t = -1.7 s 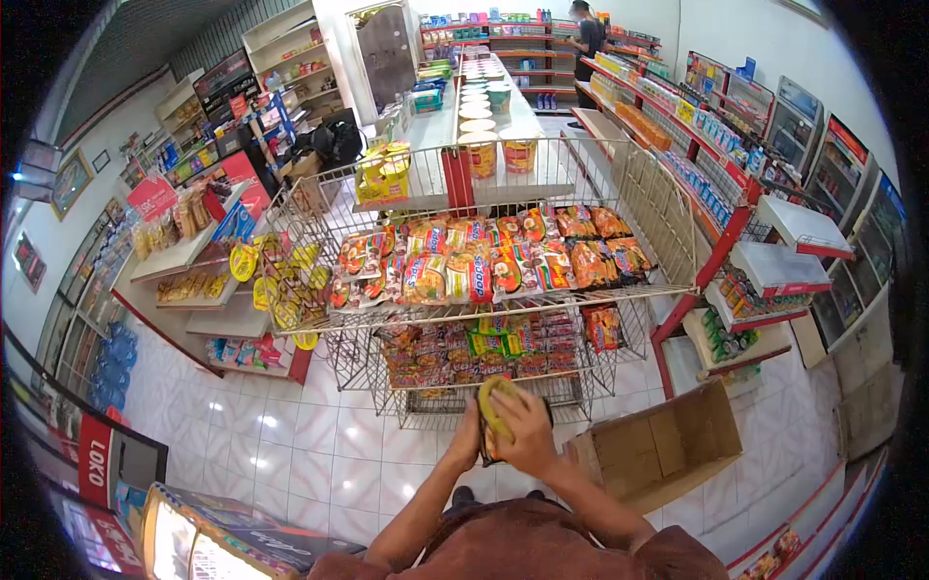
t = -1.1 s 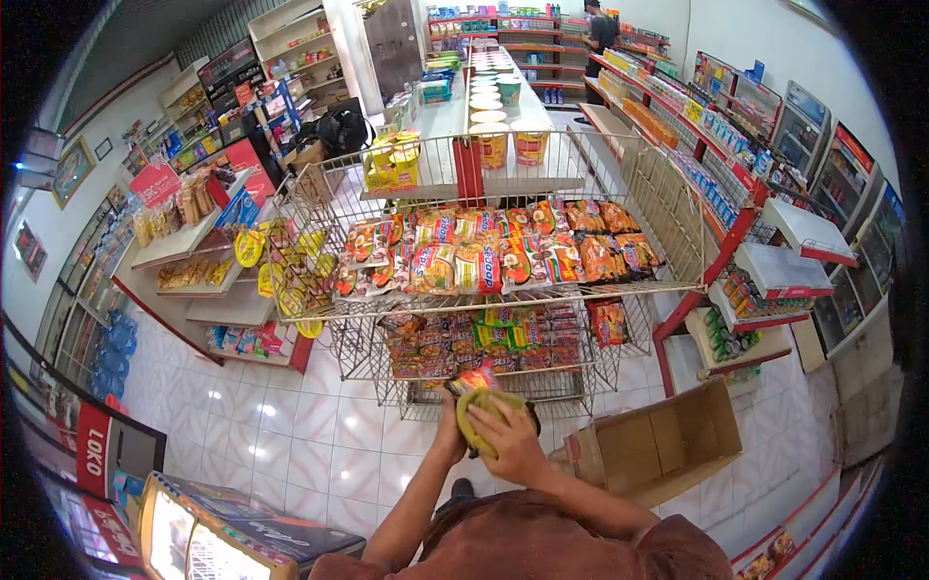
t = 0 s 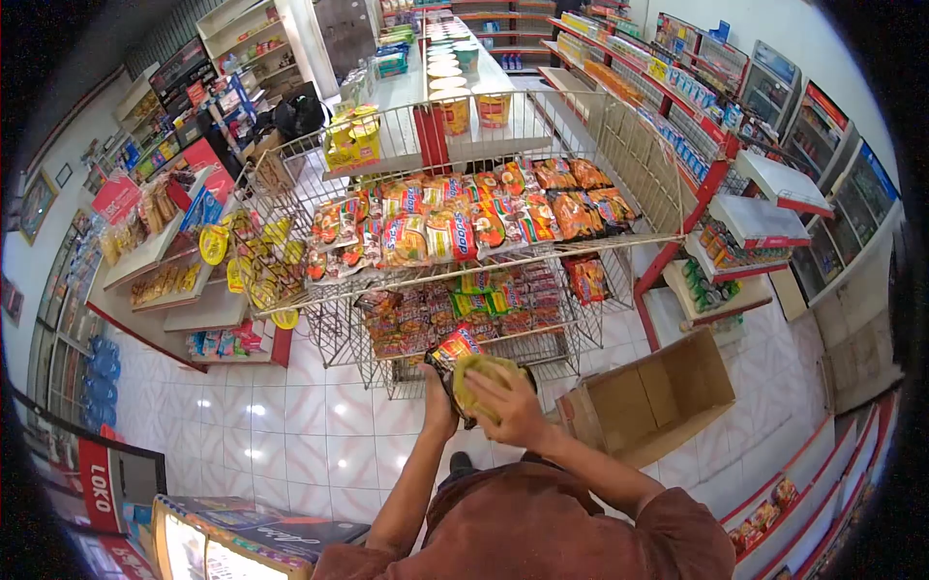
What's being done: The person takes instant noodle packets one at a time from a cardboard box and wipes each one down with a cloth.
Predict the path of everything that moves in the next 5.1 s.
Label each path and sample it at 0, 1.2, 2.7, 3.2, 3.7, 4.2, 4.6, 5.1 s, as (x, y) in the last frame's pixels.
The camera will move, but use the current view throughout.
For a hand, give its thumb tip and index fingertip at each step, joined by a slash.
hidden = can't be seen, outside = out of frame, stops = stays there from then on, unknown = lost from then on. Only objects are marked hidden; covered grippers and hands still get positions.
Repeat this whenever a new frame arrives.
yellow-green cloth: (480, 384) (446, 384) (541, 386) (586, 347) (583, 340) (618, 346) (673, 351) (670, 382)
orange instant noodle packet: (459, 365) (438, 362) (515, 358) (566, 341) (558, 337) (606, 310) (653, 335) (645, 348)
left hand: (426, 364)/(464, 356) (407, 371)/(442, 361) (494, 350)/(504, 339) (550, 352)/(545, 329) (532, 348)/(526, 326) (574, 326)/(561, 306) (626, 350)/(611, 324) (621, 347)/(618, 336)
right hand: (476, 411)/(471, 379) (440, 418)/(430, 400) (535, 380)/(536, 355) (583, 347)/(589, 322) (576, 349)/(582, 323) (607, 363)/(616, 337) (658, 365)/(671, 341) (676, 370)/(679, 348)

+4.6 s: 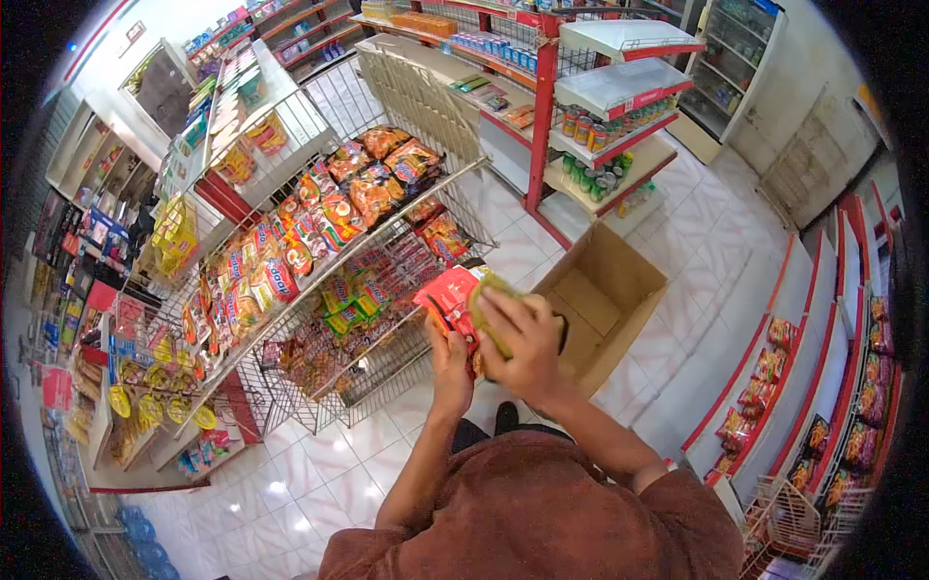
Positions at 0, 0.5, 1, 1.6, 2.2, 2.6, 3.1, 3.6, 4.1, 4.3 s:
yellow-green cloth: (496, 312) (518, 342) (496, 326) (489, 361) (527, 376) (523, 361) (534, 365) (565, 361) (542, 406) (547, 399)
orange instant noodle packet: (456, 307) (475, 313) (471, 319) (441, 328) (408, 265) (421, 262) (442, 238) stops
left hand: (448, 329)/(430, 302) (456, 319)/(457, 303) (449, 315)/(460, 295) (437, 324)/(434, 318) (394, 273)/(395, 280) (392, 288)/(386, 286) (409, 262)/(404, 255) (429, 274)/(426, 271) (506, 390)/(517, 368) (508, 387)/(519, 364)
right hand: (486, 334)/(484, 303) (520, 325)/(514, 296) (491, 335)/(481, 306) (482, 352)/(477, 329) (523, 352)/(526, 348) (523, 338)/(527, 338) (536, 342)/(542, 344) (577, 333)/(579, 325) (536, 395)/(539, 384) (535, 386)/(538, 376)

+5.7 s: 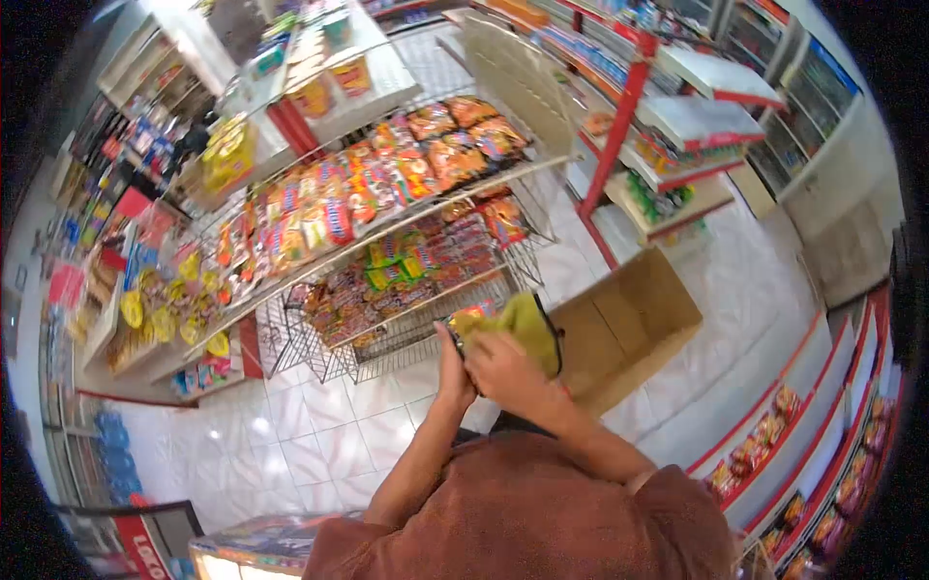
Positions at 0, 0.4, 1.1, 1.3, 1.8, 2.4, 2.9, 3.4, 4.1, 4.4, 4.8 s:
yellow-green cloth: (523, 331) (408, 361) (337, 422) (330, 432) (331, 448) (358, 442) (340, 457) (350, 453) (356, 454) (360, 452) (371, 464)
orange instant noodle packet: (470, 328) (407, 394) (334, 387) (313, 409) (326, 418) (360, 418) (339, 445) (349, 447) (342, 425) (349, 435) (360, 433)
left hand: (438, 325)/(480, 321) (360, 362)/(409, 346) (296, 390)/(340, 368) (281, 400)/(315, 379) (297, 414)/(327, 396) (329, 415)/(363, 404) (312, 427)/(351, 411) (323, 427)/(359, 412) (311, 420)/(352, 404) (321, 421)/(362, 407) (332, 422)/(368, 412)
right hand: (476, 361)/(473, 345) (392, 384)/(373, 360) (327, 435)/(305, 414) (325, 437)/(306, 415) (331, 462)/(305, 432) (349, 459)/(332, 431) (338, 464)/(323, 428) (346, 461)/(331, 423) (349, 460)/(337, 423) (353, 453)/(344, 418) (366, 471)/(350, 440)

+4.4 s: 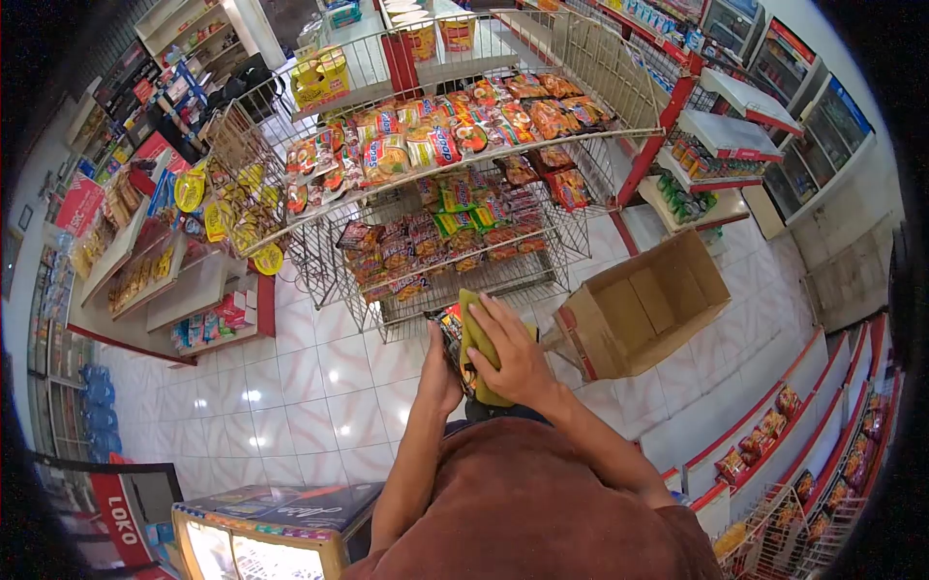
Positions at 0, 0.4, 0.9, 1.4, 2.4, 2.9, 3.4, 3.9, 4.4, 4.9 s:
yellow-green cloth: (486, 348) (491, 367) (489, 358) (536, 318) (617, 243) (651, 236) (672, 251) (676, 239) (661, 237) (649, 234)
orange instant noodle packet: (456, 342) (465, 343) (467, 340) (488, 351) (582, 251) (607, 234) (626, 232) (646, 251) (629, 240) (616, 236)
left hand: (428, 323)/(469, 315) (434, 329)/(471, 324) (438, 321)/(471, 318) (474, 320)/(501, 320) (556, 229)/(576, 235) (578, 221)/(597, 223) (596, 208)/(612, 214) (642, 228)/(644, 233) (621, 217)/(641, 218) (606, 212)/(627, 214)
right hand: (474, 352)/(478, 306) (479, 379)/(474, 336) (470, 364)/(463, 324) unknown

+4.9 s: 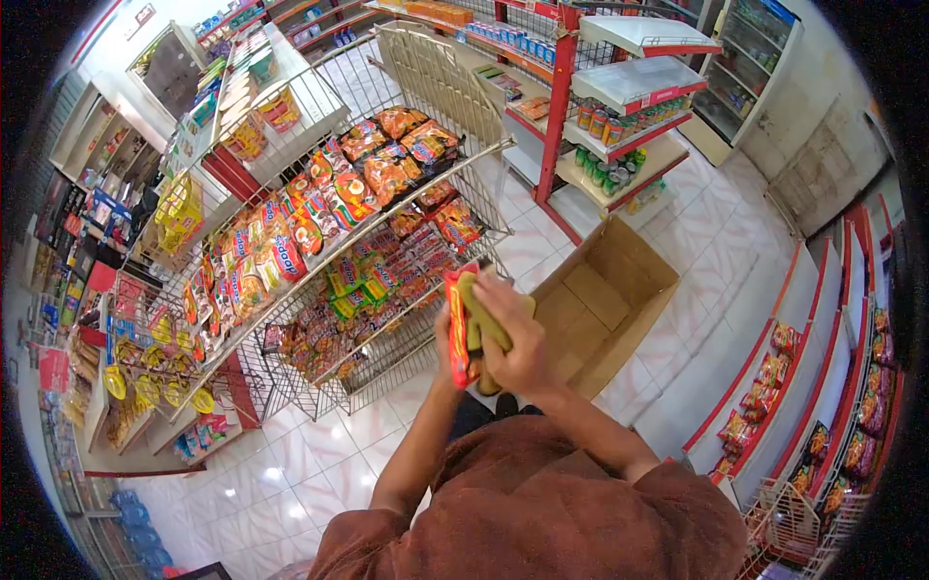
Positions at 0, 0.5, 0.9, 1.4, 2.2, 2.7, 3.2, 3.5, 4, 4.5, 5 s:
yellow-green cloth: (489, 325) (477, 328) (478, 342) (494, 320) (540, 357) (558, 378) (588, 360) (563, 389) (546, 397) (567, 373) (587, 350)
orange instant noodle packet: (462, 323) (455, 300) (444, 305) (453, 314) (428, 256) (439, 254) (428, 243) stops
orange instant noodle packet: hidden hidden hidden hidden hidden (545, 375) (545, 375) (545, 375) (542, 370) (563, 339) (574, 309)
left hand: (441, 299)/(480, 279) (429, 293)/(467, 279) (413, 305)/(456, 299) (449, 307)/(446, 299) (412, 249)/(408, 253) (425, 260)/(413, 258) (412, 240)/(416, 247) (412, 302)/(415, 310) (403, 455)/(407, 459) (411, 460)/(414, 463) (426, 463)/(429, 463)
right hand: (490, 325)/(482, 284) (478, 334)/(466, 303) (475, 353)/(469, 323) (490, 309)/(495, 282) (537, 334)/(544, 322) (562, 350)/(572, 343) (592, 329)/(589, 330) (552, 368)/(556, 365) (539, 385)/(543, 373) (556, 355)/(569, 350) (575, 320)/(590, 314)

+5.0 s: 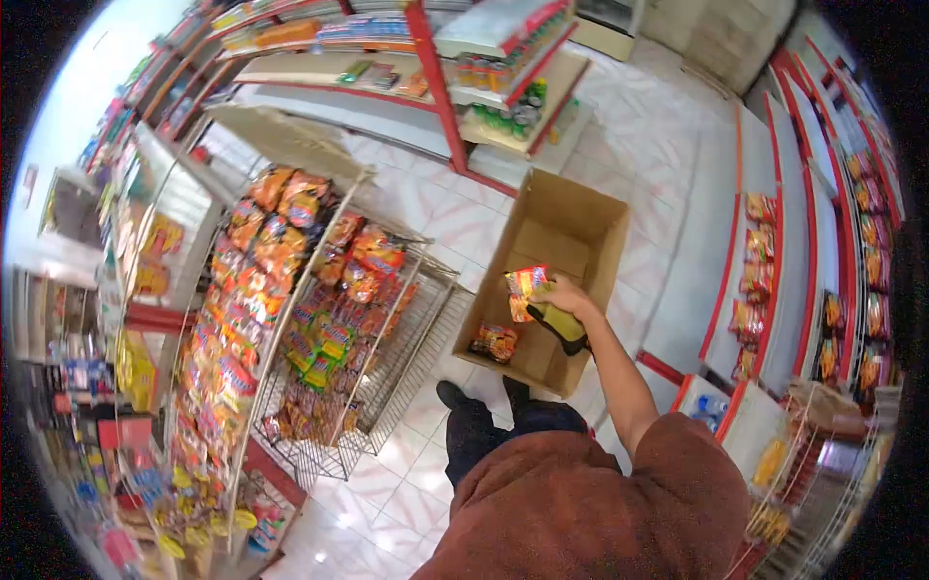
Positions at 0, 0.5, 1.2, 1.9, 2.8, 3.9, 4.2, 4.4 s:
yellow-green cloth: (559, 322) (521, 348) (422, 397) (327, 526) (322, 558) outside outside outside
orange instant noodle packet: (527, 291) (454, 337) (425, 412) (322, 511) (347, 566) (308, 579) stops
left hand: (455, 485)/(459, 482) (455, 464)/(455, 462) (398, 391)/(425, 369) (328, 517)/(337, 486) (323, 546)/(341, 513) (315, 572)/(321, 538) outside/(313, 546) (322, 574)/(326, 542)
right hand: (533, 300)/(548, 282) (476, 328)/(472, 307) (416, 396)/(415, 371) (353, 538)/(331, 539) (341, 571)/(312, 562) outside outside outside

